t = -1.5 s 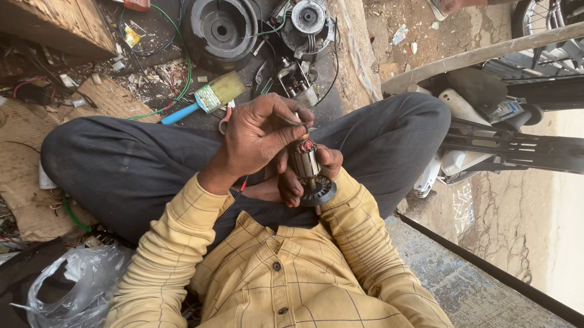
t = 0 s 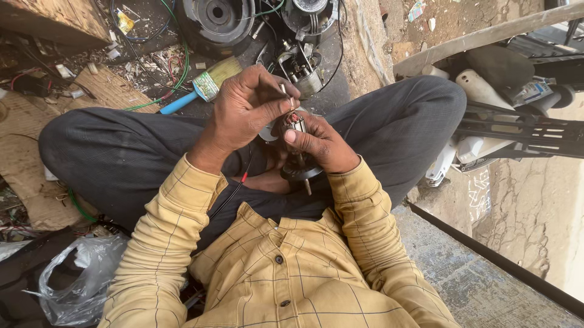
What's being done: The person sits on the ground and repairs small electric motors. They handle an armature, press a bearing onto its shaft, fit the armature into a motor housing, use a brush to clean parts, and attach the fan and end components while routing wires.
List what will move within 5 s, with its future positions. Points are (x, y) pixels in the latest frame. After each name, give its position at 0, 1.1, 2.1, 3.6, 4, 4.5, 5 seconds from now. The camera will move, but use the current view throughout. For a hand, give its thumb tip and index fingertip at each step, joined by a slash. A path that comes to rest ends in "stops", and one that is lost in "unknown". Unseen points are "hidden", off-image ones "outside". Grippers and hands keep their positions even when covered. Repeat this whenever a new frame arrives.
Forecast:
motor armature with black fan: (297, 142) (295, 144) (286, 144) (284, 129) (320, 106) (271, 59) (174, 32)
small dark strip of sandpaper: (276, 96) (274, 98) (273, 92) (274, 86) (165, 33) hidden hidden
left hand: (289, 103)/(281, 96) (292, 110)/(276, 104) (293, 96)/(283, 91) (296, 90)/(288, 83) (184, 25)/outside (259, 95)/(250, 50) (158, 68)/(188, 41)
right hand: (287, 136)/(277, 131) (286, 144)/(280, 135) (292, 148)/(265, 115) (269, 138)/(274, 123) (313, 111)/(296, 100) (299, 73)/(290, 49) (290, 119)/(313, 82)

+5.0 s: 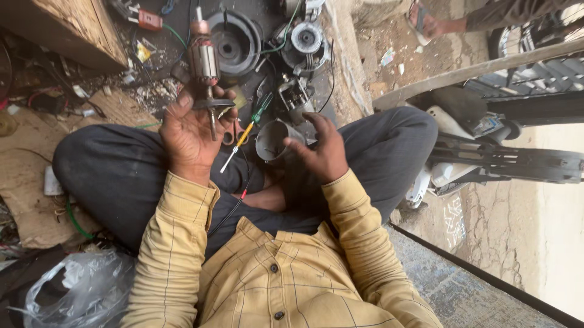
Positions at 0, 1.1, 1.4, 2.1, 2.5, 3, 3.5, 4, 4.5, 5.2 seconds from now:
motor armature with black fan: (204, 62) (171, 82) stops
motor stator with bracket and wires: (297, 97) (295, 92) (299, 96) (313, 95) (336, 92) (343, 109) (302, 93) (321, 145) (298, 131) (271, 131)
left hand: (182, 91)/(207, 71) (197, 70)/(149, 51) (202, 87)/(151, 60) (204, 81)/(132, 51) (189, 67)/(113, 37) (335, 160)/(311, 96) (313, 131)/(259, 59) (350, 166)/(294, 106) (315, 204)/(285, 132) (284, 162)/(229, 125)
right hand: (287, 142)/(307, 111) (268, 106)/(305, 64) (263, 107)/(308, 59) (274, 93)/(323, 60) (315, 78)/(334, 62) (378, 92)/(349, 74) (328, 151)/(325, 112) (365, 128)/(280, 117) (343, 113)/(278, 93) (326, 122)/(268, 105)

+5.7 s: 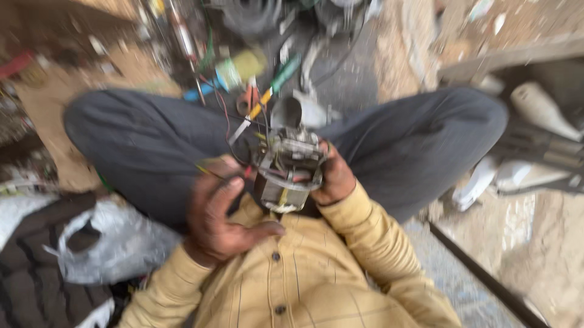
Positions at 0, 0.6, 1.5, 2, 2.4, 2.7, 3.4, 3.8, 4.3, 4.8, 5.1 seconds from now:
motor armature with black fan: (185, 41) (185, 41) (185, 41) (185, 41) (185, 41) (185, 41) (218, 96) (287, 133) (296, 126) (288, 139) (287, 160)
motor stator with bracket and wires: (289, 173) (285, 192) (282, 190) (288, 182) (296, 172) (346, 109) (357, 37) (342, 51) (325, 67) (308, 88) (310, 106)
left hand: (286, 231)/(238, 177) (272, 231)/(261, 191) (257, 221)/(260, 179) (260, 212)/(276, 165) (232, 205)/(255, 152) (205, 74)/(163, 38) (211, 125)/(198, 88) (270, 179)/(264, 124) (293, 167)/(277, 113) (281, 165)/(271, 123) (292, 196)/(271, 151)
right hand: (339, 167)/(292, 139) (319, 181)/(273, 167) (323, 176)/(279, 159) (336, 164)/(298, 147) (346, 148)/(290, 135) (404, 99)/(359, 73) (425, 31)/outside (414, 47)/(347, 13) (392, 56)/(340, 35) (370, 70)/(319, 60) (365, 86)/(316, 70)

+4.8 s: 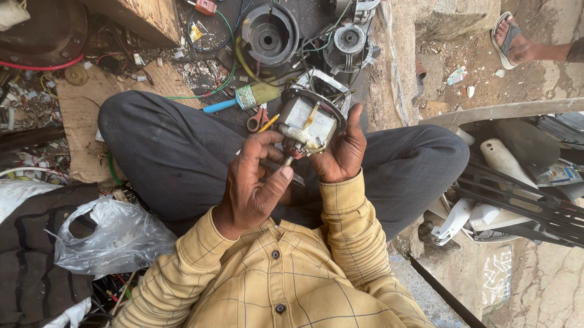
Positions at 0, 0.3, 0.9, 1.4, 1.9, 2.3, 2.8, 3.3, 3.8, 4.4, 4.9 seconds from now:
motor armature with black fan: (295, 147) (291, 165) (283, 230) (284, 237) (288, 237) (292, 235) (292, 239) (290, 220) (290, 226) (285, 208) (287, 225)
motor stator with bracket and wires: (312, 115) (311, 130) (292, 194) (296, 201) (301, 198) (304, 195) (305, 201) (297, 182) (296, 192) (290, 169) (292, 190)
left hand: (287, 167)/(282, 134) (292, 196)/(278, 158) (262, 216)/(287, 168) (260, 175)/(253, 166) (268, 170)/(260, 166) (273, 168)/(265, 162) (265, 183)/(255, 180) (245, 186)/(264, 160) (262, 173)/(260, 169) (241, 158)/(255, 146) (262, 169)/(253, 170)
right hand: (363, 106)/(323, 93) (359, 118)/(320, 102) (338, 171)/(299, 166) (340, 175)/(306, 171) (345, 173)/(307, 160) (344, 167)/(306, 154) (351, 173)/(316, 160) (334, 152)/(300, 144) (332, 163)/(299, 157) (324, 140)/(293, 135) (327, 162)/(296, 160)

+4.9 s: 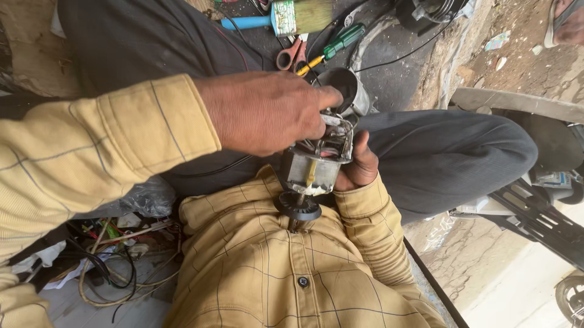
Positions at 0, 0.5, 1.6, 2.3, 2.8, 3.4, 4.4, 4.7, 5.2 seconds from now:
motor armature with black fan: (304, 194) (302, 189) (301, 176) (300, 167) (285, 215) (286, 220) (310, 157) (305, 170) (298, 163)
motor stator with bracket and wires: (317, 156) (314, 150) (308, 137) (307, 125) (300, 175) (303, 182) (353, 122) (358, 142) (338, 131)
left hand: (304, 138)/(289, 135) (284, 140)/(297, 127) (271, 125)/(294, 114) (271, 123)/(301, 99) (272, 170)/(276, 166) (297, 180)/(301, 174) (324, 209)/(304, 109) (314, 204)/(322, 115) (291, 184)/(303, 104)
right hand: (368, 135)/(327, 119) (364, 127)/(325, 115) (353, 113)/(317, 106) (359, 94)/(321, 84) (350, 152)/(304, 132) (360, 170)/(311, 143) (410, 149)/(385, 89) (398, 204)/(399, 126) (396, 209)/(396, 118)

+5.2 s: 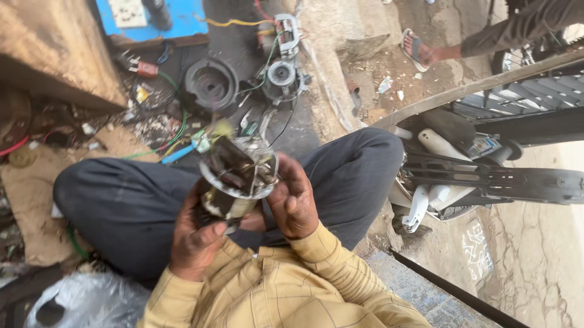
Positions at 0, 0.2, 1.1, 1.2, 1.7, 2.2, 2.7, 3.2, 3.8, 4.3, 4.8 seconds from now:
motor armature with black fan: (219, 211) (223, 199) (250, 172) (250, 174) (248, 175) (256, 171) (381, 88) (360, 88) (348, 93) stops
motor stator with bracket and wires: (235, 179) (246, 171) (265, 148) (265, 149) (264, 150) (269, 143) (382, 75) (378, 77) (363, 78) (368, 79) (371, 84)
gray metal cup-shaped motor cover: (258, 162) (258, 162) (258, 162) (258, 162) (258, 162) (258, 162) (258, 162) (254, 171) (178, 136) (265, 141) (266, 172)
left hand: (221, 228)/(213, 176) (226, 217)/(215, 167) (265, 189)/(230, 146) (267, 190)/(229, 147) (260, 192)/(228, 159) (262, 192)/(242, 153) (184, 183)/(160, 164) (245, 158)/(246, 161) (140, 102)/(157, 106) (281, 166)/(273, 166) (229, 164)/(221, 152)
right hand: (292, 207)/(275, 155) (285, 196)/(256, 119) (296, 147)/(268, 125) (294, 147)/(266, 126) (295, 147)/(268, 130) (303, 137)/(270, 116) (419, 87)/(380, 61) (409, 90)/(378, 60) (398, 88)/(357, 63) (400, 87)/(361, 62) (395, 92)/(372, 75)

